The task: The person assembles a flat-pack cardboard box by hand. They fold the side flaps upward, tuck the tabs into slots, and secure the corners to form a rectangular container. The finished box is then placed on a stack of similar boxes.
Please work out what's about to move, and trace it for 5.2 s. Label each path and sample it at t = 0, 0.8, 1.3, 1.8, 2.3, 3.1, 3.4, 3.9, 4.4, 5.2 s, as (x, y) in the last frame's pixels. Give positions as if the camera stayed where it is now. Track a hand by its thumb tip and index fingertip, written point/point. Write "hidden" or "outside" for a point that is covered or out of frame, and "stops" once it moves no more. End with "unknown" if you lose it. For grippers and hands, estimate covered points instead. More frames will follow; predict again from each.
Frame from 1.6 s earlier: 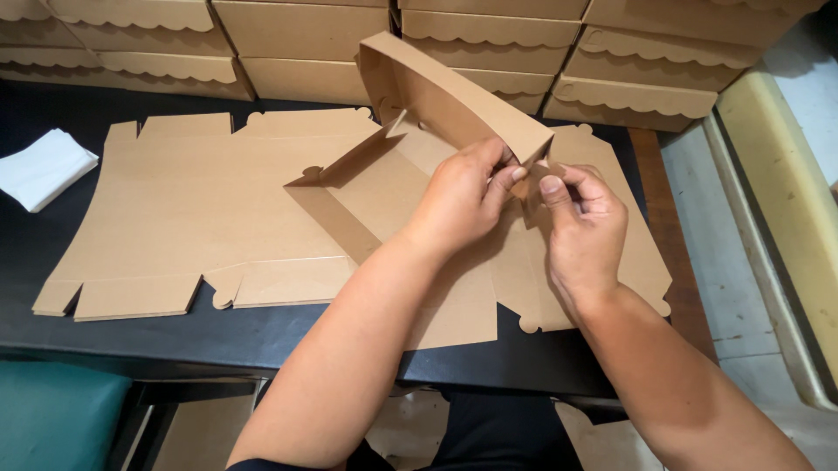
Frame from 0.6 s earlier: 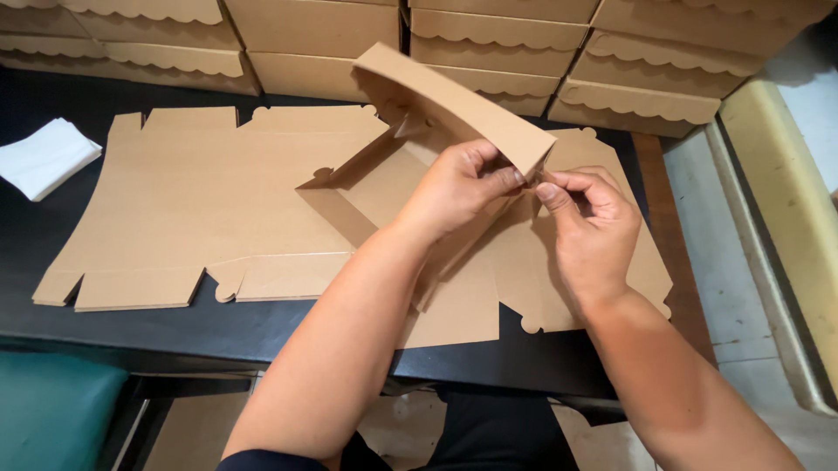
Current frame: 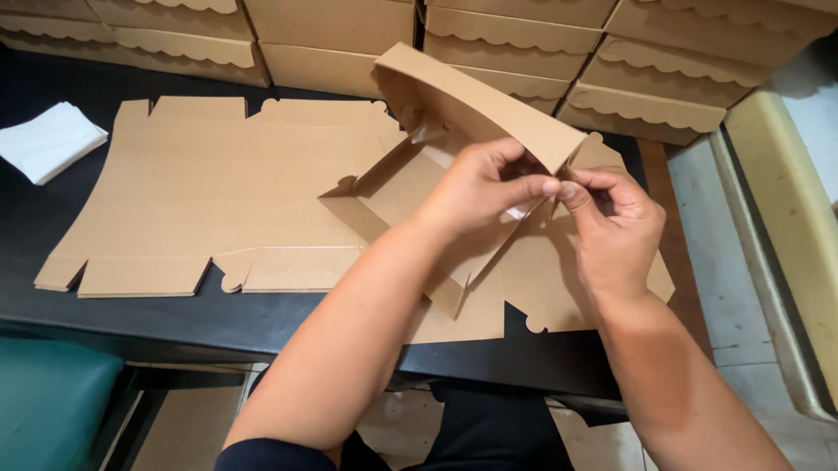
brown cardboard box with hinged lid: (439, 164) (490, 159) (571, 223) (567, 228) (572, 228) (573, 222) (568, 220) (554, 210) (561, 214) (593, 204)
left hand: (551, 186)/(556, 172) (560, 188)/(571, 163) (511, 165)/(518, 98) (501, 166)/(534, 91) (545, 162)/(550, 134) (559, 167)/(563, 144) (554, 157)/(552, 140) (529, 138)/(526, 125) (539, 151)/(538, 135) (556, 161)/(559, 134)
right hand: (562, 185)/(570, 179) (614, 160)/(641, 152) (689, 140)/(712, 144) (595, 180)/(589, 153) (592, 166)/(603, 167) (584, 171)/(590, 156) (566, 164)/(565, 160) (555, 147)/(549, 145) (557, 156)/(568, 137) (576, 153)/(580, 134)

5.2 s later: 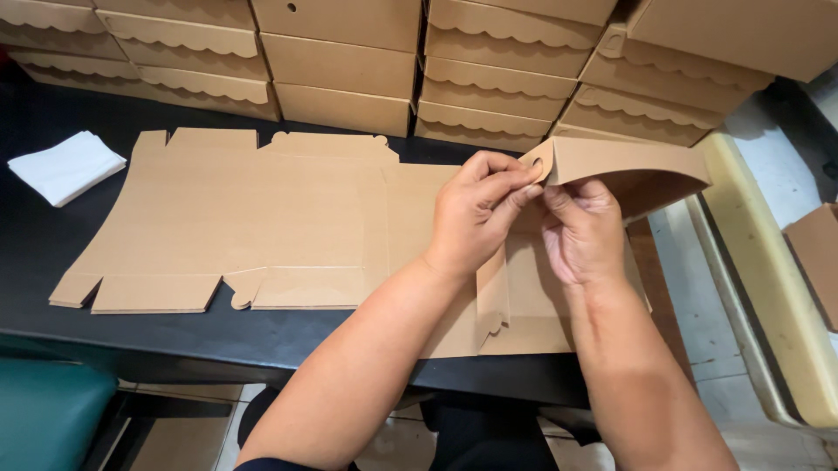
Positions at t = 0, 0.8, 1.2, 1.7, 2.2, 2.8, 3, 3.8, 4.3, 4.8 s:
brown cardboard box with hinged lid: (570, 229) (565, 233) (571, 233) (563, 218) (516, 214) (537, 204) (522, 218) (494, 215) (493, 207) (492, 203)
left hand: (536, 192)/(537, 169) (537, 199)/(542, 153) (530, 192)/(536, 143) (501, 195)/(487, 172) (427, 134)/(446, 145) (524, 195)/(513, 179) (558, 226)/(545, 193) (513, 176)/(518, 170) (534, 202)/(521, 154) (523, 215)/(537, 154)
right hand: (552, 185)/(556, 169) (540, 190)/(543, 166) (530, 193)/(542, 172) (637, 177)/(620, 176) (617, 171)/(603, 156) (618, 176)/(635, 140) (562, 208)/(577, 154) (554, 218)/(568, 150) (537, 226)/(572, 162) (568, 201)/(583, 180)

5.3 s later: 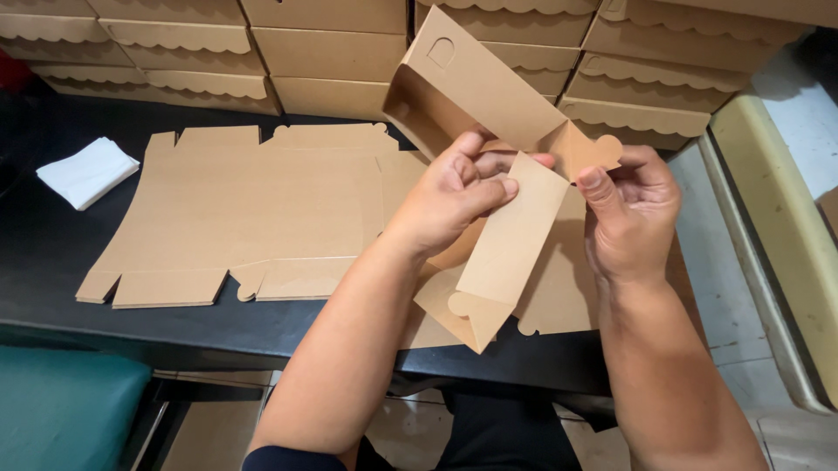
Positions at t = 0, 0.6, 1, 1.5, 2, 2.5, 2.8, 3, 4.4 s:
brown cardboard box with hinged lid: (498, 170) (472, 194) (454, 173) (468, 149) (470, 150) (464, 158) (469, 161) stops
left hand: (507, 185)/(518, 132) (527, 194)/(529, 169) (553, 184)/(537, 145) (533, 202)/(523, 162) (534, 193)/(530, 156) (522, 178)/(517, 139) (522, 176)/(517, 139) (517, 180)/(516, 143) (526, 184)/(526, 161)
right hand: (588, 174)/(603, 158) (562, 197)/(564, 156) (591, 171)/(559, 162) (571, 179)/(567, 180) (564, 175)/(570, 178) (558, 181)/(563, 183) (561, 176)/(560, 187) (563, 176)/(560, 178) (570, 169)/(579, 170)

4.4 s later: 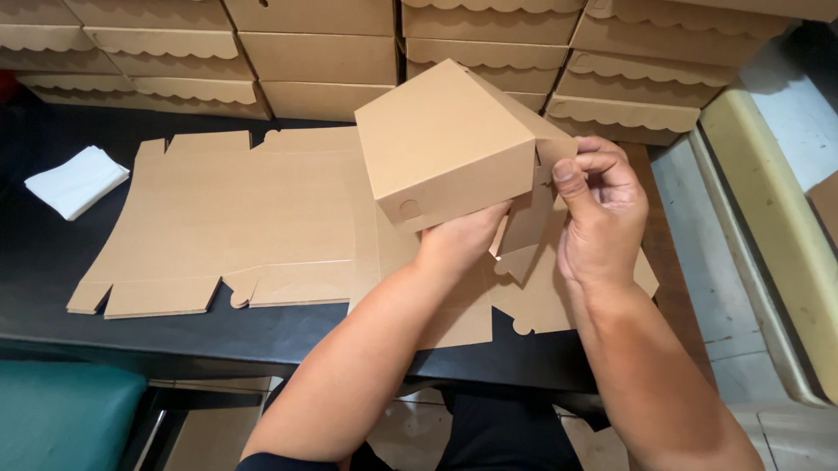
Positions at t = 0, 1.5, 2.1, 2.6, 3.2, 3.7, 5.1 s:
brown cardboard box with hinged lid: (465, 160) (467, 166) (420, 154) (424, 137) (428, 143) (430, 142) (462, 140)
left hand: (518, 183)/(517, 160) (548, 189)/(546, 165) (467, 133)/(449, 106) (483, 153)/(484, 134) (491, 165)/(493, 146) (499, 165)/(502, 146) (522, 186)/(519, 188)
right hand: (561, 167)/(570, 168) (547, 171)/(559, 158) (512, 206)/(527, 157) (590, 168)/(569, 177) (560, 179)/(537, 179) (553, 173)/(582, 148) (555, 171)/(570, 173)

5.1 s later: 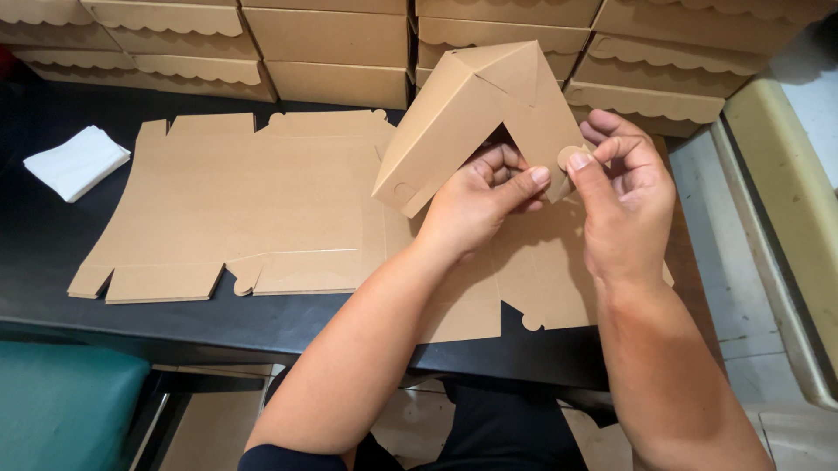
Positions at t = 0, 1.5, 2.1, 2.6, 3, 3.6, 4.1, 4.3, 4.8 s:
brown cardboard box with hinged lid: (478, 124) (481, 134) (472, 138) (467, 141) (456, 145) (453, 137) (471, 132) (479, 131) (544, 123)
left hand: (539, 173)/(534, 176) (541, 184)/(543, 161) (545, 184)/(538, 162) (546, 177)/(535, 144) (537, 169)/(536, 150) (535, 196)/(556, 135) (519, 219)/(552, 154) (518, 237)/(538, 173) (512, 173)/(515, 139)
right hand: (575, 158)/(591, 160) (572, 165)/(589, 167) (569, 166)/(574, 156) (555, 168)/(575, 146) (556, 159)/(561, 156) (532, 199)/(576, 92) (532, 202)/(550, 119) (534, 197)/(550, 116) (591, 142)/(612, 106)

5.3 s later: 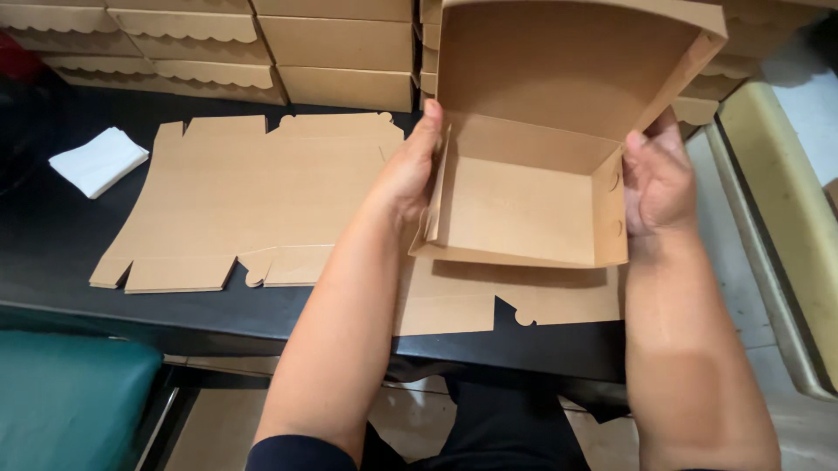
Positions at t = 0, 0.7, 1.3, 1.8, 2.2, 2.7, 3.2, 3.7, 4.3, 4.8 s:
brown cardboard box with hinged lid: (543, 144) (548, 152) (536, 151) (529, 167) (529, 184) (558, 169) (576, 152) (606, 174) (471, 125) (537, 142)
left hand: (433, 103)/(468, 114) (490, 142)/(485, 124) (460, 116)/(468, 118) (506, 135)/(482, 143) (498, 132)/(495, 128) (535, 177)/(511, 119) (517, 156)/(512, 120) (539, 185)/(534, 152) (408, 88)/(439, 82) (533, 101)/(554, 121)
right hand: (639, 135)/(637, 85) (661, 107)/(638, 100) (609, 143)/(679, 90) (525, 184)/(535, 120) (547, 167)/(540, 146) (592, 136)/(607, 122) (577, 149)/(580, 127) (600, 158)/(597, 133) (777, 258)/(736, 181) (579, 185)/(609, 86)

